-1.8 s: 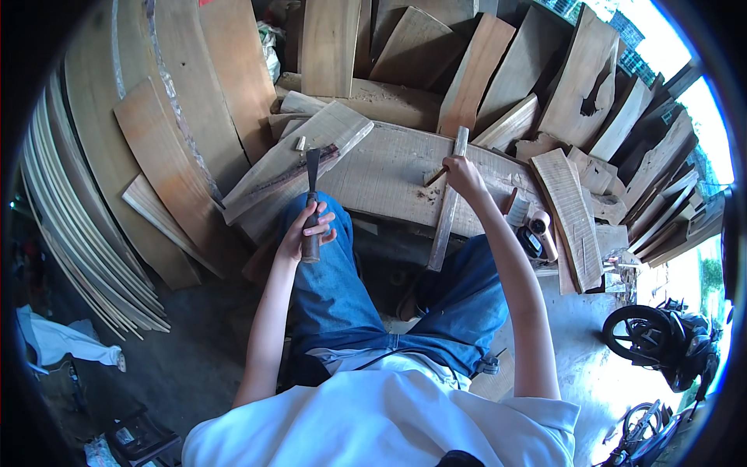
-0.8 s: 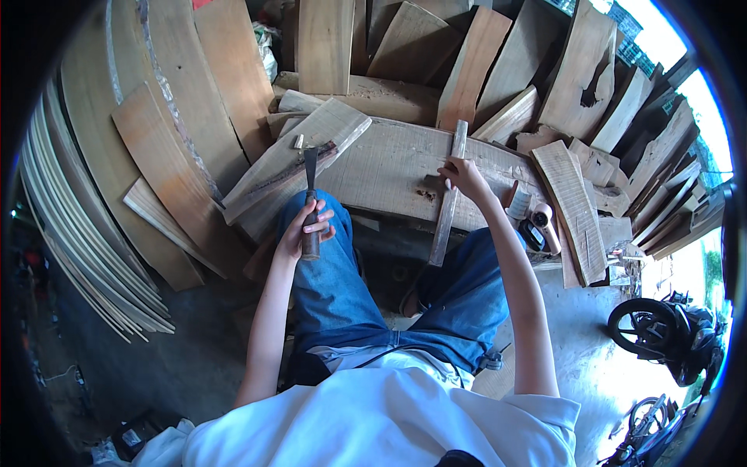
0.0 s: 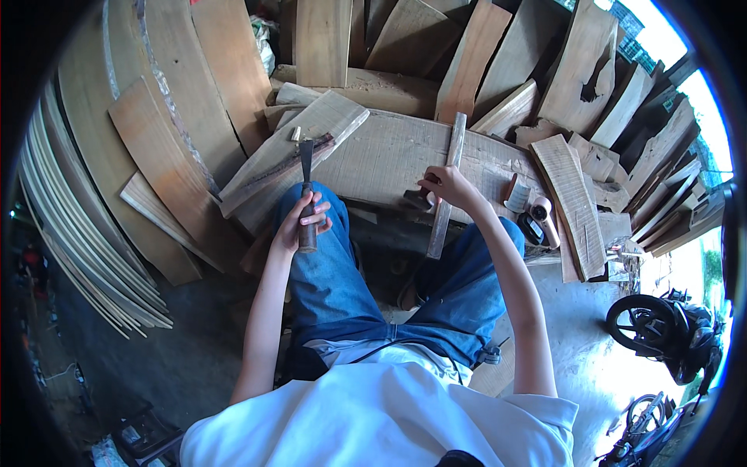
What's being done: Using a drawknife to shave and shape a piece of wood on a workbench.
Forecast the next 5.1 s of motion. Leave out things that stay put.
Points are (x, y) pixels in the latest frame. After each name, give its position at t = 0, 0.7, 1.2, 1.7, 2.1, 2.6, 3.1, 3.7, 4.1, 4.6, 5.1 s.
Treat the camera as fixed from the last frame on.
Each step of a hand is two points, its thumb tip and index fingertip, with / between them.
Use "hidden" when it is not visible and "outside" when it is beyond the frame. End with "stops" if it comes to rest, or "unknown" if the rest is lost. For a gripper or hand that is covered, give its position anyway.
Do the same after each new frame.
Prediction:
wide chisel with wooden handle: (307, 195) (306, 195) (308, 194) (308, 192) (309, 193) (321, 192) (385, 201) (440, 184) (449, 183) (478, 192) (477, 189)
paintbrush with orange handle: (425, 195) (412, 207) (433, 169) (476, 177) stops
dark bark-edged wood strip: (277, 170) (277, 170) (277, 170) (277, 170) (277, 170) (277, 170) (277, 170) (279, 169) (276, 168) (356, 150) (375, 175)
left hand: (308, 193)/(313, 203) (309, 194)/(313, 203) (308, 192)/(314, 202) (309, 192)/(314, 201) (311, 193)/(315, 203) (322, 190)/(329, 201) (391, 200)/(392, 215) (307, 162)/(292, 150) (277, 184)/(267, 165) (356, 160)/(359, 144) (374, 184)/(377, 170)
right hand: (422, 183)/(427, 183) (420, 194)/(423, 193) (451, 171)/(450, 167) (466, 202)/(468, 188) (454, 205)/(460, 197) (445, 203)/(452, 194) (407, 215)/(399, 181) (425, 182)/(428, 174) (438, 176)/(439, 172) (481, 176)/(478, 185) (473, 169)/(478, 177)

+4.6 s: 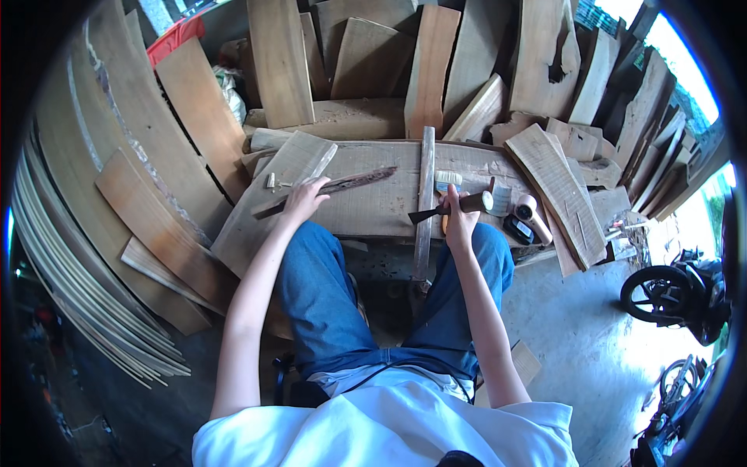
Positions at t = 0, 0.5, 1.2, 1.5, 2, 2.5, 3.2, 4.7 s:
wide chisel with wooden handle: (451, 207) (447, 205) (432, 155) (422, 175) (419, 182) (429, 183) (408, 174) (418, 196)
dark bark-edged wood strip: (324, 189) (350, 208) (349, 212) (346, 212) (343, 213) (339, 220) (338, 221) (343, 226)
left hand: (329, 197)/(329, 182) (354, 216)/(354, 201) (354, 219)/(357, 198) (353, 217)/(353, 201) (359, 214)/(362, 200) (347, 223)/(348, 210) (347, 225)/(350, 213) (345, 229)/(348, 226)
right hand: (451, 190)/(450, 200) (438, 186)/(445, 193) (426, 136)/(429, 143) (414, 156)/(419, 164) (412, 159)/(416, 168) (424, 157)/(426, 171) (400, 155)/(405, 167) (410, 178)/(413, 184)

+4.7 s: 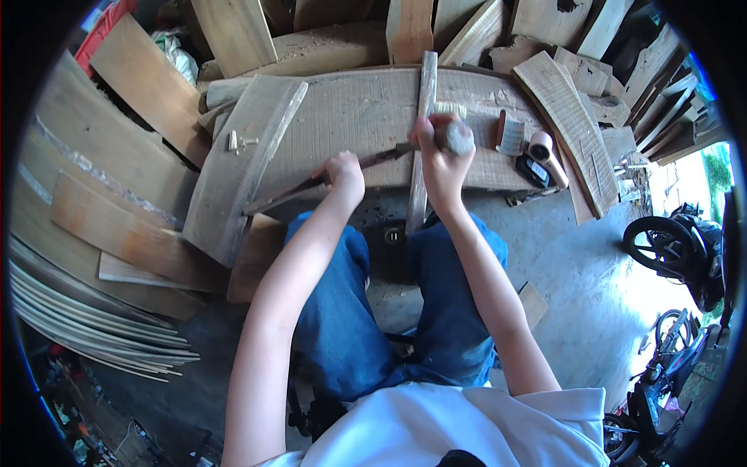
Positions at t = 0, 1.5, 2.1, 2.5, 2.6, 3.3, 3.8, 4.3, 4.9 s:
wide chisel with wooden handle: (425, 141) (437, 143) (412, 133) (444, 124) (410, 127) (415, 122) (425, 115) (426, 114) (421, 112)
dark bark-edged wood strip: (327, 175) (325, 169) (326, 179) (345, 169) (318, 183) (328, 184) (332, 182) (322, 190) (317, 194)
left hand: (329, 177)/(332, 173) (343, 158)/(342, 160) (365, 160)/(363, 159) (359, 160)/(359, 160) (360, 160)/(359, 160) (365, 157)/(364, 158) (372, 158)/(368, 160) (364, 159)/(358, 164) (373, 155)/(372, 157)
right hand: (413, 118)/(417, 126) (418, 122)/(428, 137) (396, 95)/(410, 121) (402, 93)/(407, 108) (414, 87)/(416, 104) (411, 87)/(420, 102) (423, 84)/(429, 101) (436, 69)/(441, 93) (445, 72)/(445, 90)

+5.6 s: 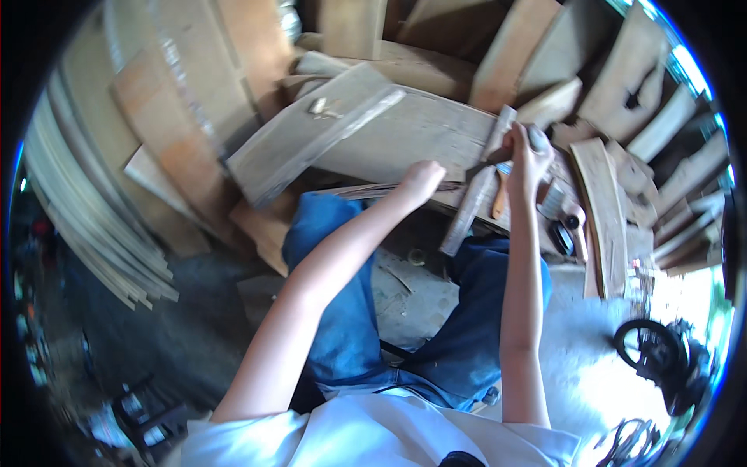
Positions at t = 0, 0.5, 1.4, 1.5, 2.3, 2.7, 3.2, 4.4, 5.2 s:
wide chisel with wooden handle: (508, 153) (497, 154) (500, 158) (499, 157) (504, 158) (520, 159) (525, 137) (494, 167) (496, 163)
dark bark-edged wood strip: (388, 188) (387, 180) (395, 187) (394, 186) (456, 120) (444, 133) (434, 131) (445, 143) (367, 158)
left hand: (433, 175)/(429, 178) (420, 171)/(420, 171) (405, 182)/(421, 176) (406, 181)/(421, 174) (446, 123)/(491, 99) (486, 122)/(499, 105) (490, 121)/(498, 104) (442, 163)/(447, 114) (367, 164)/(401, 145)
right hand: (513, 121)/(510, 135) (497, 127)/(500, 134) (506, 128)/(503, 134) (506, 128)/(503, 134) (511, 130)/(507, 135) (530, 139)/(527, 137) (535, 122)/(535, 110) (515, 144)/(514, 137) (506, 132)/(513, 136)

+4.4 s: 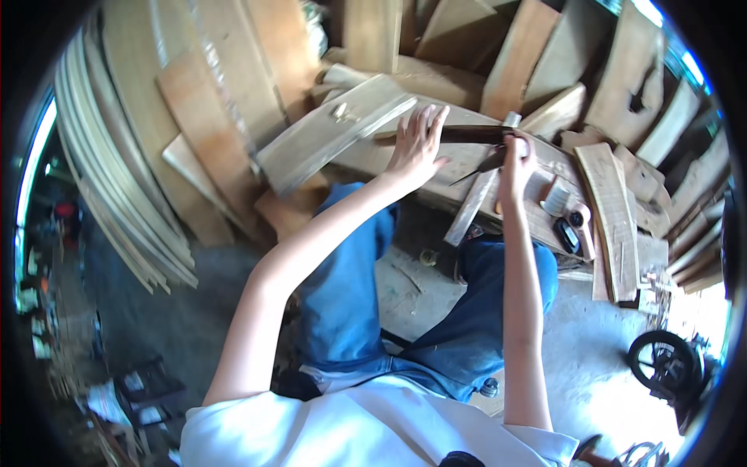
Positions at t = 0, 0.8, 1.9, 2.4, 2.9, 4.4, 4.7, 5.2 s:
wide chisel with wooden handle: (493, 160) (492, 154) (466, 146) (464, 144) stops
dark bark-edged wood strip: (444, 134) (387, 158) (388, 169) stops
left hand: (444, 155)/(444, 109) (384, 165)/(415, 149) (400, 180)/(412, 168) (398, 180)/(412, 166) (393, 181)/(409, 167) (458, 166)/(468, 119) (439, 140)/(459, 106) (478, 146)/(472, 128)
right hand: (510, 137)/(509, 132) (499, 126)/(506, 130) (454, 133)/(459, 139) (456, 125)/(461, 134) (459, 126)/(462, 135) (457, 126)/(459, 132) (453, 126)/(455, 129) (450, 162)/(463, 139)

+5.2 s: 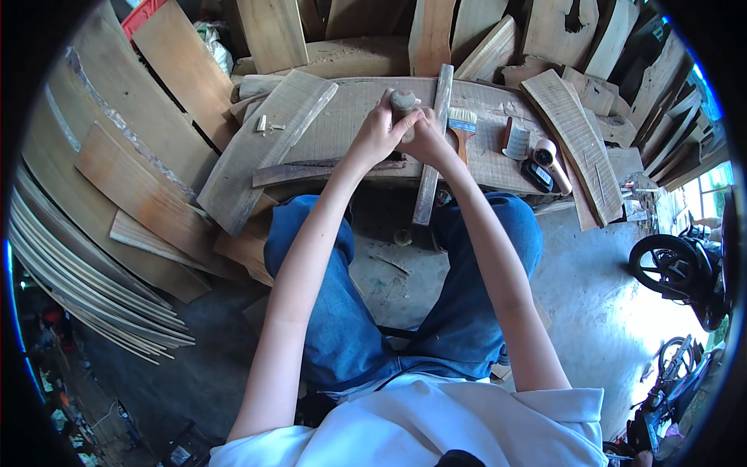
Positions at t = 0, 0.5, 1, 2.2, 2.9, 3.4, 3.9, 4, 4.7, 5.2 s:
wide chisel with wooden handle: (403, 121) (407, 124) (409, 120) (413, 121) stops
long pale wooden batten: (434, 146) (437, 147) (441, 159) (474, 169) (554, 132) (505, 137) (455, 173) (475, 156) (543, 136) (494, 179)
left hand: (422, 117)/(410, 98) (428, 123)/(413, 108) (428, 117)/(418, 100) (437, 117)/(425, 104) (433, 113)/(419, 98) (435, 111)/(421, 96) stops
right hand: (396, 140)/(404, 110) (421, 170)/(450, 164) (426, 167)/(444, 173) (494, 244)/(498, 244) (534, 222)/(536, 215) (505, 223)/(515, 213) (478, 227)/(486, 228) (487, 224)/(490, 235) (511, 240)/(512, 238) (492, 251)/(493, 251)

